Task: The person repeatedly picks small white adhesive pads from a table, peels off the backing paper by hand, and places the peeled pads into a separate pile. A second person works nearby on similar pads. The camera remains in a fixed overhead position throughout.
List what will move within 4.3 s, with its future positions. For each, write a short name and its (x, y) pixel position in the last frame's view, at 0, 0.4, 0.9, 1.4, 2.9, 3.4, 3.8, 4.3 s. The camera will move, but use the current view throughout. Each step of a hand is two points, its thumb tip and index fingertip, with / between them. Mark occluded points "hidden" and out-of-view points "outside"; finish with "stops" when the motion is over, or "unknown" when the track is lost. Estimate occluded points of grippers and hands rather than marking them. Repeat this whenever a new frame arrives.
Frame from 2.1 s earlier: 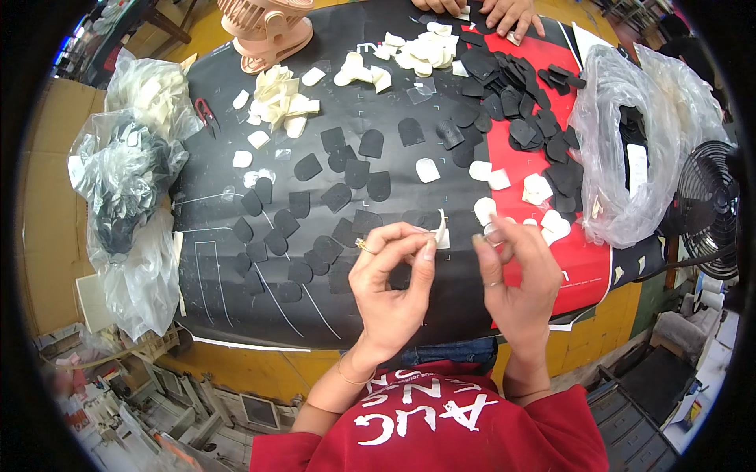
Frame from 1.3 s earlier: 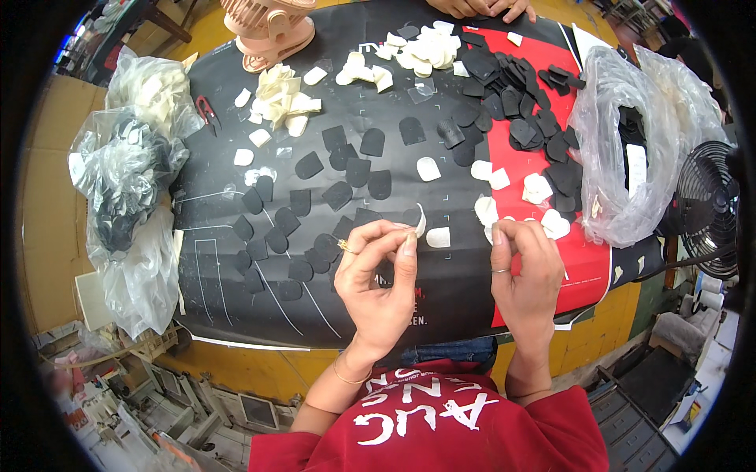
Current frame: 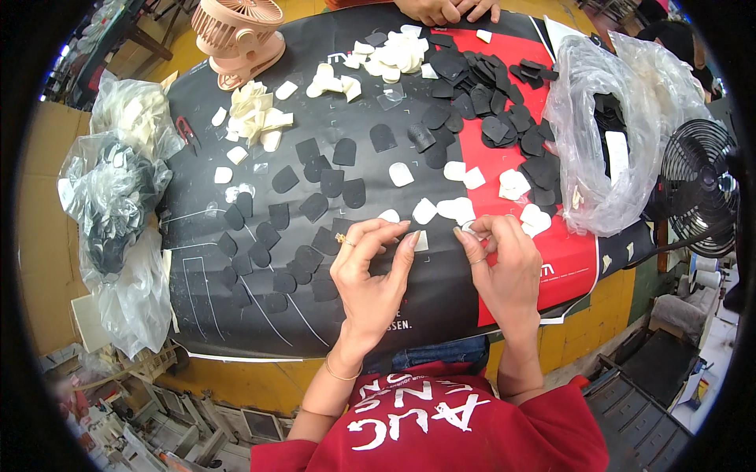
thin stack of white pads: (463, 210) (454, 217) (448, 264) (443, 252) (444, 254) (446, 255) (442, 255) (412, 239)
left hand: (411, 238)/(403, 223) (425, 251)/(426, 235) (436, 272)/(437, 249) (425, 269)/(431, 245) (426, 272)/(430, 251) (429, 274)/(434, 254) (428, 274)/(431, 256) (399, 260)/(400, 244)
right hand: (460, 235)/(477, 226) (463, 219)/(471, 207) (458, 263)/(468, 253) (441, 272)/(446, 261) (440, 276)/(446, 266) (449, 271)/(451, 264) (446, 272)/(449, 265) (464, 259)/(472, 254)

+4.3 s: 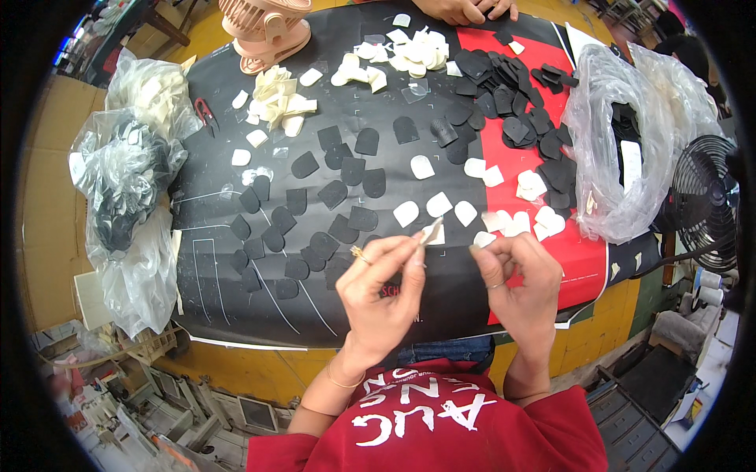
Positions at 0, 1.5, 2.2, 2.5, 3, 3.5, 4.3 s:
thin stack of white pads: (431, 231) (471, 243) (466, 247) (452, 236) (425, 231) hidden hidden
left hand: (415, 252)/(418, 235) (445, 258)/(437, 214) (446, 267)/(455, 247) (436, 247)/(441, 234) (405, 237)/(409, 231) (375, 236)/(378, 226) (426, 280)/(427, 270)
right hand: (479, 255)/(488, 250) (477, 264)/(481, 260) (462, 268)/(469, 260) (454, 257)/(457, 247) (431, 250)/(435, 240) (472, 255)/(480, 246) (520, 188)/(529, 178)

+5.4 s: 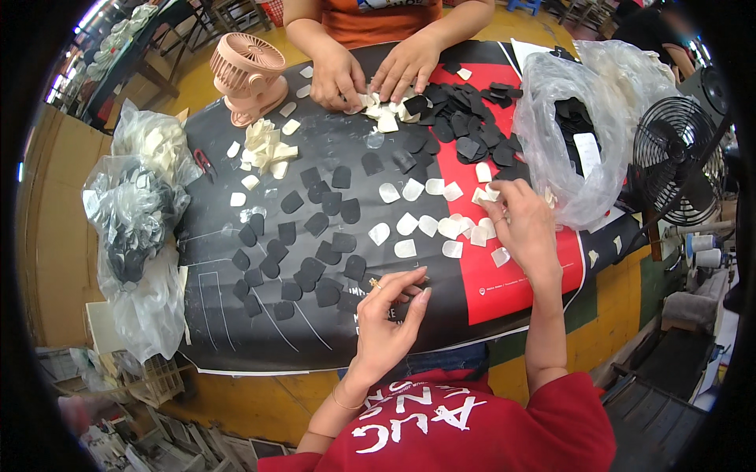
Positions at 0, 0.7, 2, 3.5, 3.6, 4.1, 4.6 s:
thick stack of white pads: (486, 195) (438, 268) (420, 265) (392, 260) (406, 262) (416, 265) (404, 265)
left hand: (425, 293)/(423, 267) (438, 290)/(433, 267) (409, 286)/(412, 271) (384, 278)/(387, 265) (397, 281)/(397, 268) (412, 287)/(408, 274) (393, 282)/(393, 269)
right hand: (489, 199)/(495, 187) (446, 259)/(448, 264) (428, 284)/(430, 278) (444, 284)/(454, 282) (431, 287)/(443, 282) (430, 283)/(431, 276) (440, 278)/(444, 275)

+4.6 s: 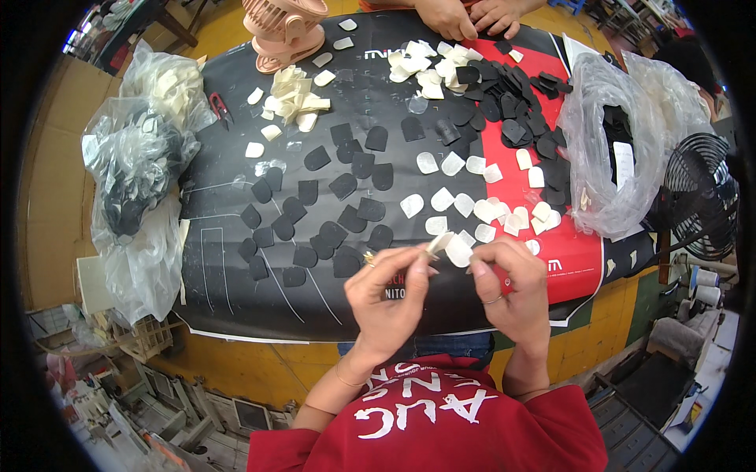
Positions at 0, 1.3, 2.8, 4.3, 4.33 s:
thick stack of white pads: (439, 244) (454, 247) (463, 258) (454, 255) (455, 255)
left hand: (422, 260)/(425, 246) (444, 269)/(445, 255) (447, 275)/(456, 256) (445, 275)/(448, 256) (446, 274)/(448, 256)
right hand: (472, 263)/(477, 260) (457, 270)/(463, 264) stops

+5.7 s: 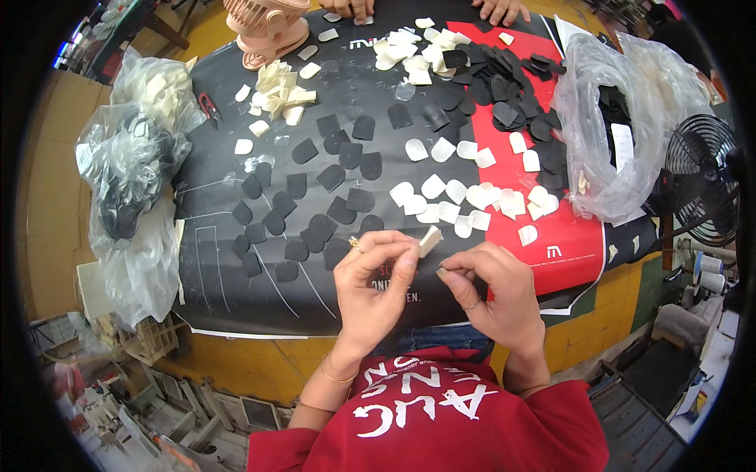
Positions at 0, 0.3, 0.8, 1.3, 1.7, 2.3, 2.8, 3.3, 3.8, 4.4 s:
thick stack of white pads: (430, 241) (453, 247) (450, 242) (449, 241) (449, 242) (436, 239) (456, 243) (456, 246) (447, 243) (453, 244)
left hand: (414, 253)/(418, 245) (436, 268)/(442, 252) (435, 262)/(443, 243) (437, 264)/(443, 244) (435, 263)/(440, 245) (413, 250)/(416, 237) (437, 263)/(445, 244) stops
right hand: (446, 276)/(452, 263) (449, 271)/(454, 260) (451, 268)/(454, 257) (448, 268)/(454, 258) (450, 269)/(454, 261) (466, 271)/(470, 269) (449, 269)/(455, 260) stops

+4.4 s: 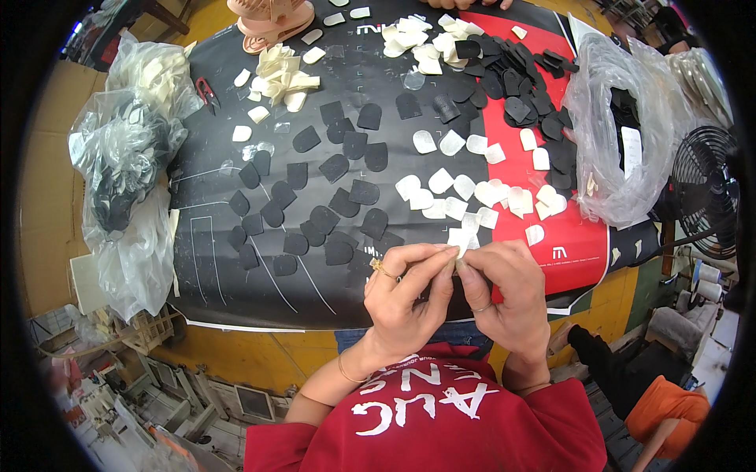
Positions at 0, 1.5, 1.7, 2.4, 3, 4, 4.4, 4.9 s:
thick stack of white pads: (461, 243) (467, 249) (478, 245) (433, 219) (466, 249) hidden hidden hidden
black rounded pad: hidden hidden hidden hidden hidden (391, 241) (370, 243) (362, 251)
left hand: (445, 261)/(452, 245) (439, 249)/(442, 235) (430, 244)/(432, 228) (414, 237)/(414, 226) (447, 258)/(450, 246) (396, 268)/(402, 253) (381, 274)/(376, 256) (390, 292)/(385, 268)
right hand: (458, 270)/(463, 259) (473, 267)/(477, 259) (480, 267)/(487, 260) (485, 265)/(494, 261) (468, 267)/(474, 258) (496, 233)/(506, 233) (432, 260)/(426, 239) (407, 272)/(400, 252)

